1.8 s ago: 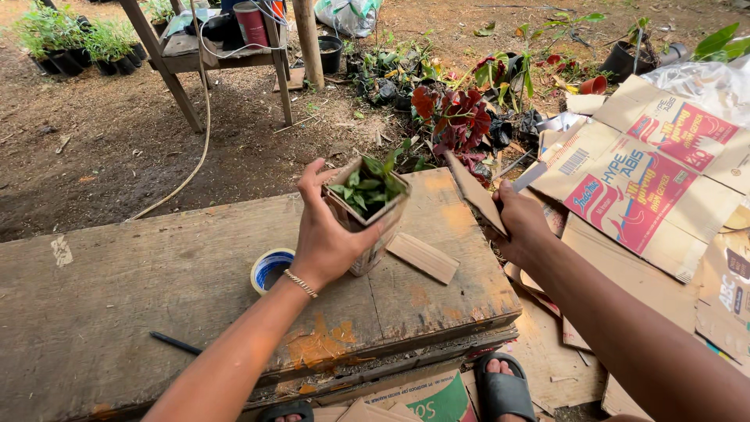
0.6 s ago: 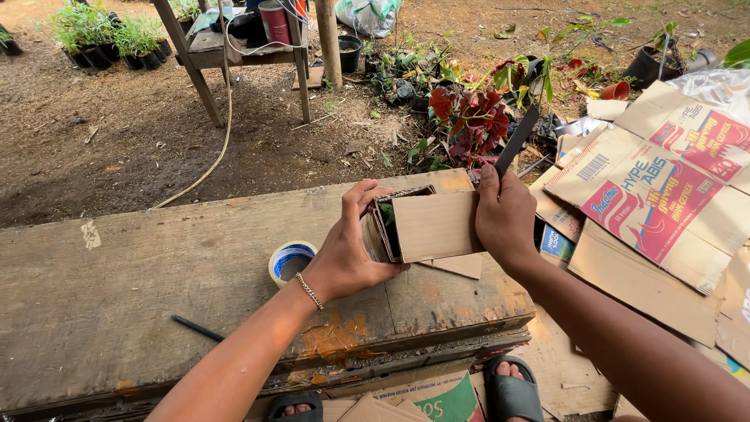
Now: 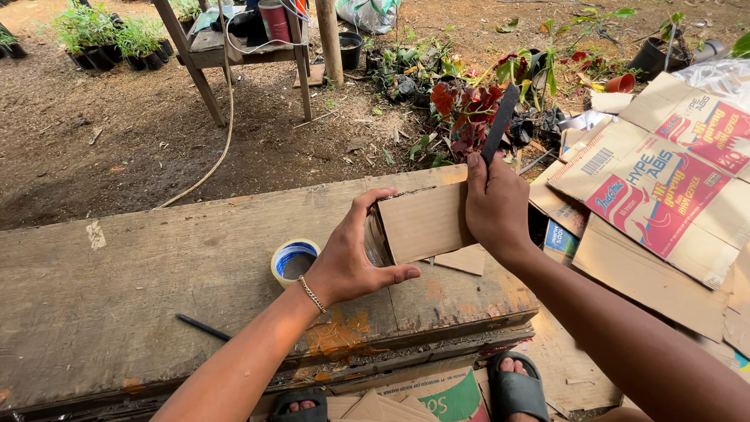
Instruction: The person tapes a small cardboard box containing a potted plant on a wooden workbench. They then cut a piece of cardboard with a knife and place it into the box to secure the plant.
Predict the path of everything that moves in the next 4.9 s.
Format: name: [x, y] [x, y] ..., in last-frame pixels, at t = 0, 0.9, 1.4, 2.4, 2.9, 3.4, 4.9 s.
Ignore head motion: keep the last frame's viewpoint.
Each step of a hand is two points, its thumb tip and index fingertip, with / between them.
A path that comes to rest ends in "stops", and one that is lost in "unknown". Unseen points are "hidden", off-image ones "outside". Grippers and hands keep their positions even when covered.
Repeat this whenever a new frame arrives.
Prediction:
small cardboard box with plant: [379, 234] [371, 231] [385, 217] [392, 206] stops
rectangular cardboard piece: [428, 223] [422, 215] [437, 198] [451, 207] [444, 280] [473, 299] [452, 295]
dark-bladed knife: [499, 125] [498, 125] [533, 121] [541, 140] [530, 243] [496, 277] [463, 260]
left hand: [417, 278]/[389, 191] [406, 263]/[381, 179] [392, 239]/[360, 154] [469, 246]/[472, 235] [442, 275]/[439, 272] [471, 291]/[467, 289] [442, 290]/[438, 288]
right hand: [473, 155]/[477, 174] [470, 153]/[470, 178] [500, 141]/[485, 169] [510, 156]/[495, 182] [526, 254]/[527, 289] [500, 298]/[502, 320] [463, 295]/[474, 301]

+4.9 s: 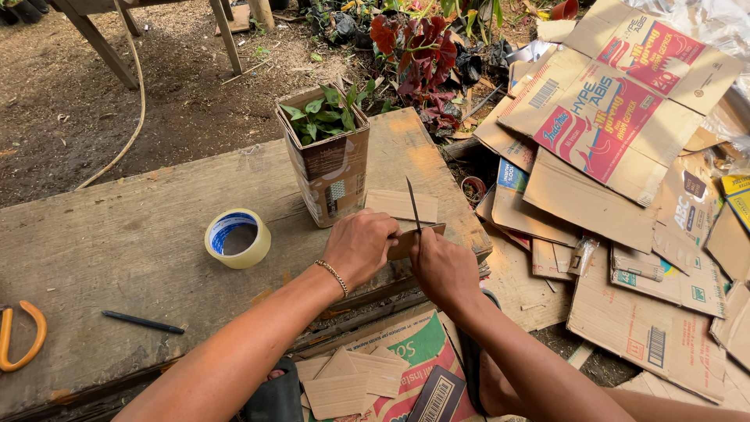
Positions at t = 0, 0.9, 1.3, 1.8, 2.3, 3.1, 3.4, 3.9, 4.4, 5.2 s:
dark-bladed knife: [414, 207] [413, 207] [415, 214] [418, 225] [416, 223] [414, 221] [419, 232] [420, 247] [419, 251] [420, 242]
left hand: [394, 240]/[389, 239] [394, 242]/[389, 240] [394, 243]/[391, 240] [407, 249]/[404, 231] [404, 242]/[402, 241] [411, 240]/[401, 241] [411, 239]/[401, 241] [409, 231]/[401, 229] stops
right hand: [416, 242]/[427, 247] [414, 240]/[426, 247] [416, 248]/[429, 259] [417, 258]/[432, 267] [419, 249]/[435, 269] [418, 254]/[432, 264] [422, 267]/[436, 275] [424, 274]/[437, 284] [407, 279]/[437, 285] [421, 262]/[435, 283]

